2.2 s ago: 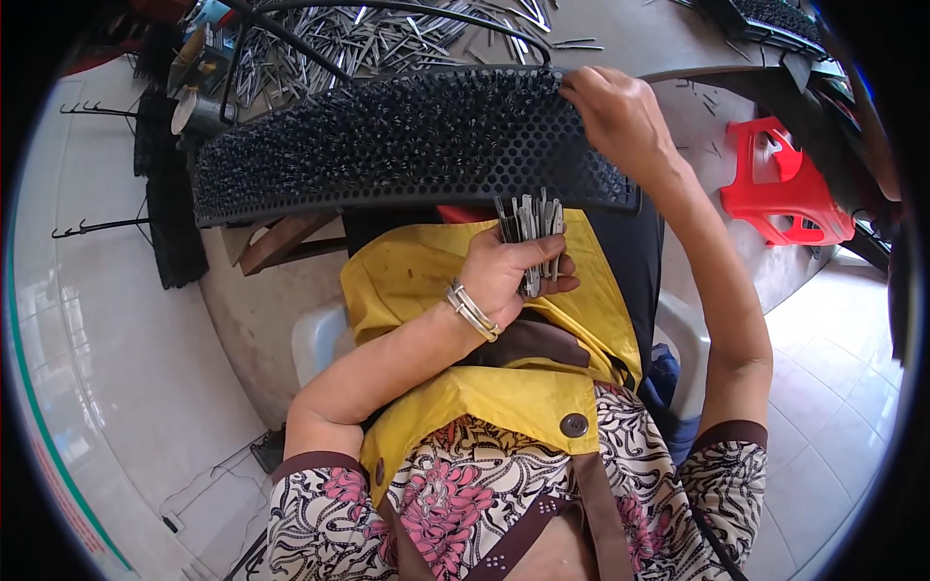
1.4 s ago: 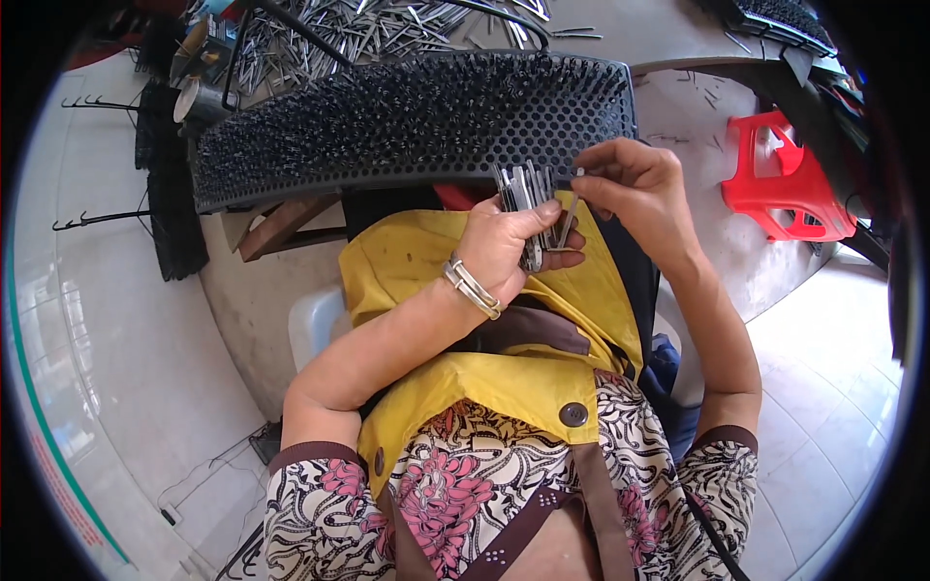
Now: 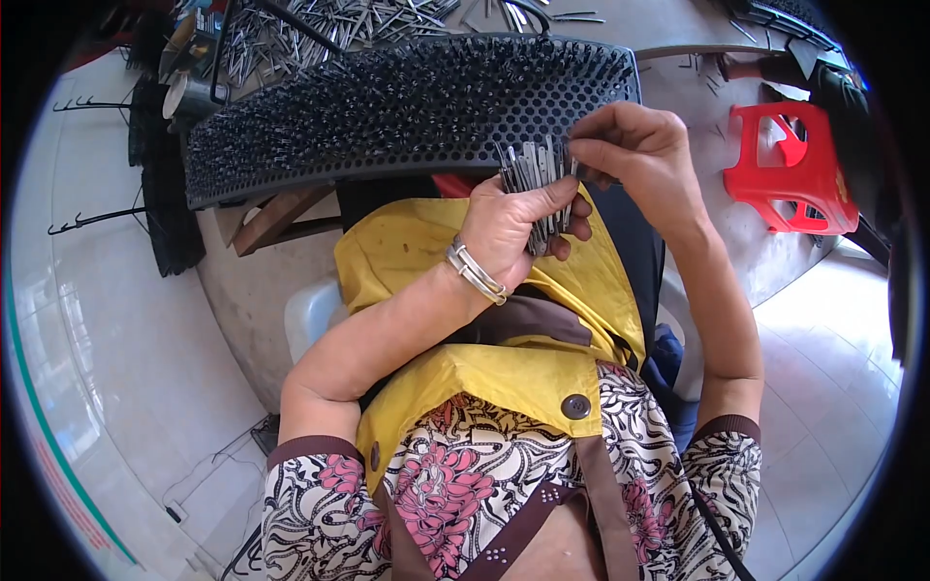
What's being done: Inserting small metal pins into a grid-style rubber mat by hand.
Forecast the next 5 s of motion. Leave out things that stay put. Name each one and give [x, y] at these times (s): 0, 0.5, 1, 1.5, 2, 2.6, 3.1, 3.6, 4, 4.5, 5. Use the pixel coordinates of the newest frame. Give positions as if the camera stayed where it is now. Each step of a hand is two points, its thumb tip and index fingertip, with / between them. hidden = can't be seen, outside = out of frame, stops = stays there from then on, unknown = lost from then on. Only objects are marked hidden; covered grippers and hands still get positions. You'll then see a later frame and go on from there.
bundle of metal pins: [539, 189] [524, 201] [534, 196] [530, 200] [526, 198] [522, 205] [523, 189] [537, 196] [528, 190] [529, 209] [539, 205]
metal pin: hidden hidden hidden hidden hidden hidden hidden [572, 196] [598, 166] hidden hidden
left hand: [569, 182]/[571, 185] [547, 194]/[554, 192] [566, 194]/[568, 188] [553, 198]/[559, 192] [563, 199]/[562, 191] [549, 208]/[554, 195] [560, 197]/[555, 186] [557, 198]/[563, 185] [544, 189]/[558, 185] [548, 209]/[556, 203] [560, 200]/[566, 199]
right hand: [579, 145]/[575, 130] [582, 55]/[585, 46] [577, 167]/[571, 151] [616, 51]/[622, 35] [577, 150]/[574, 129] [607, 53]/[613, 39] [575, 90]/[576, 72] [583, 170]/[579, 160] [608, 148]/[607, 140] [652, 121]/[654, 115] [633, 63]/[641, 51]

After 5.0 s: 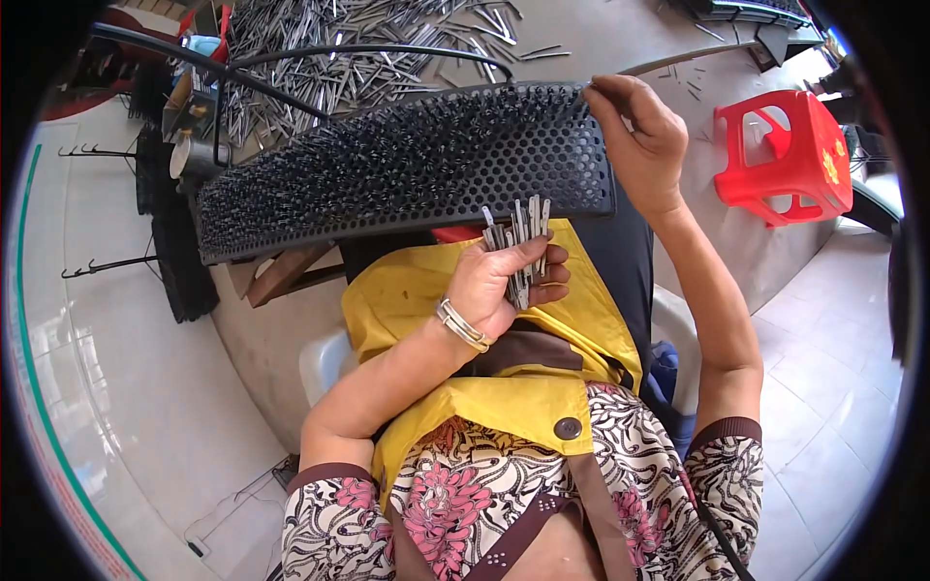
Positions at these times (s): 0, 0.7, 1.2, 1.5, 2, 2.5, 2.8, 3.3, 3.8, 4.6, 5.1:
left hand: [539, 240]/[546, 237] [539, 225]/[547, 220] [534, 238]/[541, 233] [536, 238]/[540, 233] [548, 238]/[548, 233] [545, 230]/[550, 234] [539, 234]/[549, 235] [541, 232]/[552, 231] [544, 237]/[558, 234] [548, 241]/[556, 238] [559, 236]/[566, 233]
right hand: [594, 95]/[600, 81] [554, 184]/[552, 165] [596, 99]/[600, 84] [562, 118]/[555, 105] [554, 129]/[546, 113] [597, 128]/[597, 113] [581, 89]/[584, 75] [564, 120]/[553, 103] [621, 115]/[621, 100] [574, 105]/[571, 91] [562, 99]/[568, 95]

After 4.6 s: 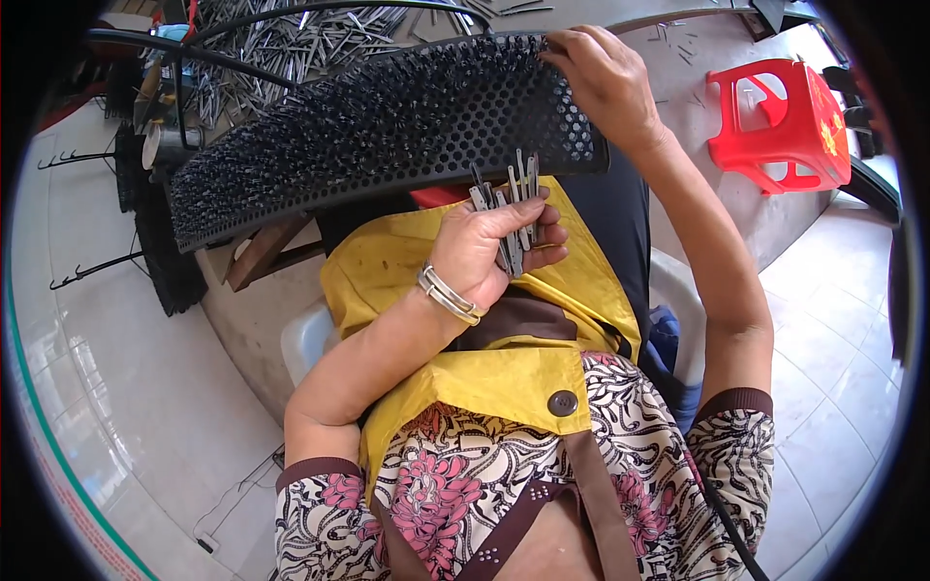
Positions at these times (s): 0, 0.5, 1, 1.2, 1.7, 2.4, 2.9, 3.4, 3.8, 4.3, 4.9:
few metal pins: hidden hidden hidden [550, 189] [595, 58] hidden hidden hidden hidden hidden hidden
few metal pins: hidden hidden hidden hidden hidden hidden hidden hidden [561, 188] [609, 75] hidden
left hand: [535, 200]/[543, 197] [546, 193]/[554, 191] [544, 184]/[553, 184] [553, 186]/[562, 187] [536, 183]/[545, 186] [531, 181]/[540, 184] [531, 182]/[543, 182] [544, 193]/[560, 190] [566, 209]/[579, 206] [540, 211]/[555, 205] [535, 213]/[550, 208]
right hand: [557, 56]/[553, 41] [544, 48]/[550, 42] [548, 89]/[554, 68] [549, 158]/[553, 152] [626, 38]/[621, 34] [569, 46]/[571, 39] [571, 48]/[572, 42] [576, 112]/[580, 100] [553, 174]/[550, 173] [626, 57]/[620, 53] [562, 60]/[561, 47]

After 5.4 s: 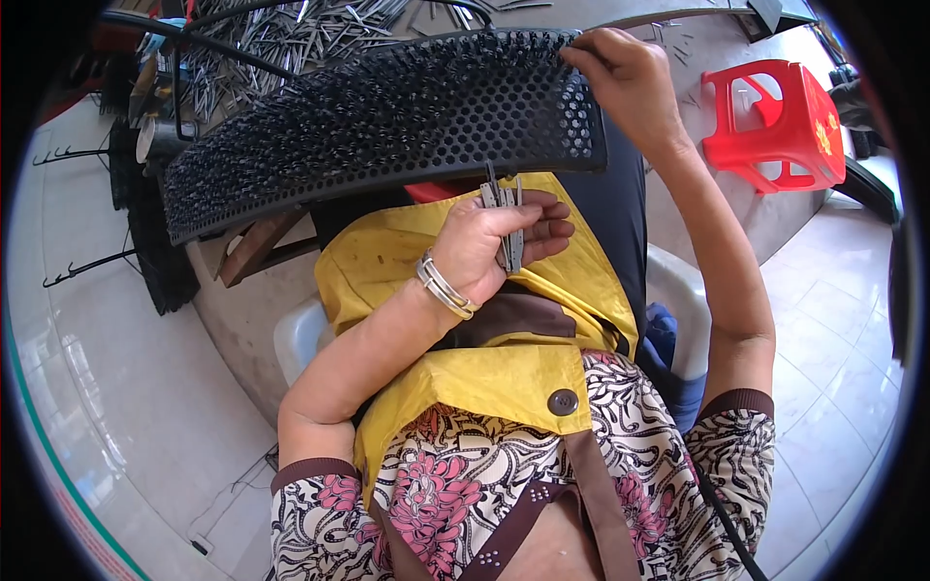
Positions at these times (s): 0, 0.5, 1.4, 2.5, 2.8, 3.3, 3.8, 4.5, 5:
bundle of metal pins: [506, 219] [515, 221] [514, 221] [503, 217] [500, 215] [500, 209] [508, 207] [518, 201] [504, 209]
few metal pins: hidden hidden [564, 195] [600, 78] hidden hidden hidden hidden hidden
left hand: [533, 206]/[549, 201] [547, 200]/[568, 201] [553, 197]/[575, 211] unknown
right hand: [571, 54]/[576, 43] [571, 114]/[572, 100] [580, 180]/[576, 178] [628, 64]/[629, 59] [596, 73]/[602, 67] [587, 64]/[588, 59] [598, 82]/[594, 74] [581, 147]/[576, 128] [650, 63]/[650, 56]

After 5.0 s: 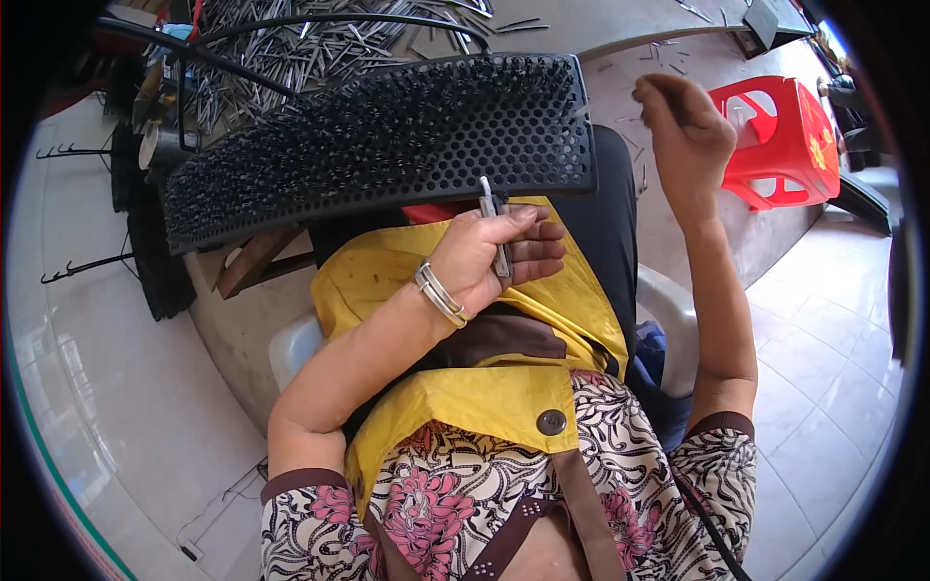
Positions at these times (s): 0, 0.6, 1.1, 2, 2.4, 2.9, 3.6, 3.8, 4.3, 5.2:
bundle of metal pins: [496, 232] [483, 250] [491, 252] [474, 245] [475, 240] [473, 241] [472, 243] [473, 242] [474, 240] [489, 232]
few metal pins: hidden hidden hidden [527, 208] [497, 88] hidden hidden hidden hidden hidden
left hand: [526, 213]/[544, 221] [507, 236]/[523, 230] [511, 242]/[535, 238] [501, 230]/[531, 226] [498, 225]/[527, 221] unknown
right hand: [642, 87]/[641, 80] [590, 88]/[587, 77] [589, 84]/[584, 74] [546, 168]/[537, 164] [523, 64]/[511, 53] [518, 69]/[507, 59] [486, 80]/[482, 64] [493, 86]/[488, 73] [515, 119]/[503, 104] [532, 177]/[529, 172]

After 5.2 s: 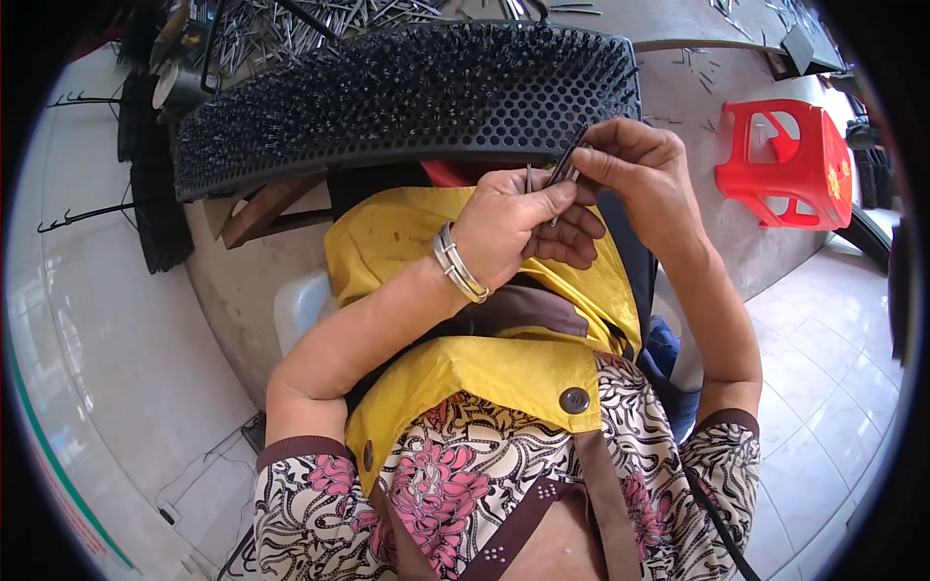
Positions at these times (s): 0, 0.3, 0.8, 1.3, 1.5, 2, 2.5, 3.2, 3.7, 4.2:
few metal pins: [565, 166] [604, 85] [594, 77] [585, 70] hidden hidden hidden hidden hidden hidden
left hand: [563, 179]/[591, 198] [538, 174]/[567, 189] [546, 189]/[570, 200] unknown
right hand: [581, 152]/[578, 147] [639, 74]/[632, 59] [611, 76]/[600, 62] [617, 79]/[608, 65] [603, 72]/[597, 61] [590, 55]/[591, 45] [584, 65]/[592, 60] [618, 97]/[615, 85] [601, 66]/[596, 51] [574, 201]/[563, 172]

